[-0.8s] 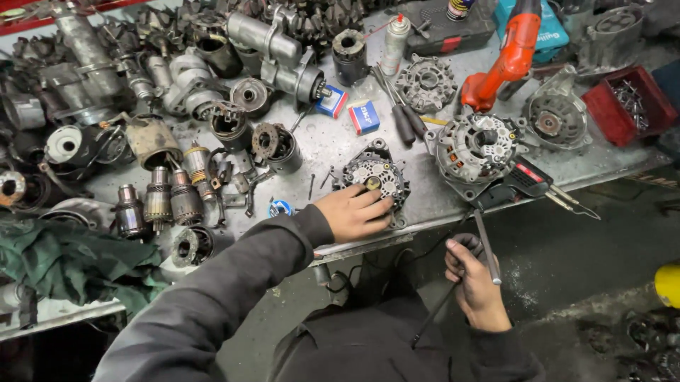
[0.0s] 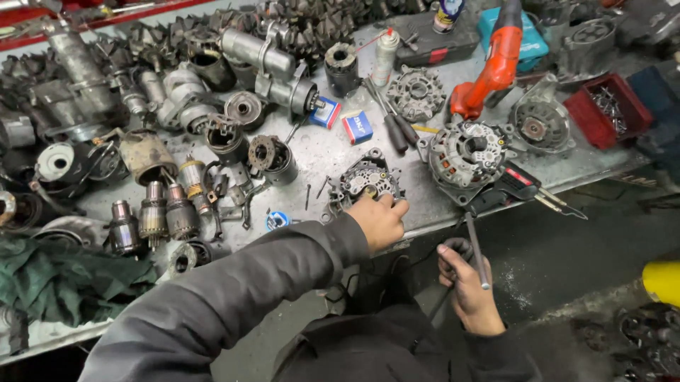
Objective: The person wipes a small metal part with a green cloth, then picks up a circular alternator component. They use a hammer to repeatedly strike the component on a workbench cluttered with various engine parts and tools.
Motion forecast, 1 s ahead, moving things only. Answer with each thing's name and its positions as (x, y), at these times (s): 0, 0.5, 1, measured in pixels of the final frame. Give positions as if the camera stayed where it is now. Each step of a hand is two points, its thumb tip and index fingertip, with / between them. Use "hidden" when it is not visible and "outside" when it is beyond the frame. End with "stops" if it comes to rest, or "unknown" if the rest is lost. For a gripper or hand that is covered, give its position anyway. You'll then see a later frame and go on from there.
T-handle socket wrench: (464, 267) (456, 235) (405, 143)
left hand: (386, 233)/(379, 228) (378, 237)/(385, 225) (376, 253)/(377, 245)
right hand: (443, 249)/(444, 251) (447, 227)/(439, 224) (387, 113)/(389, 121)

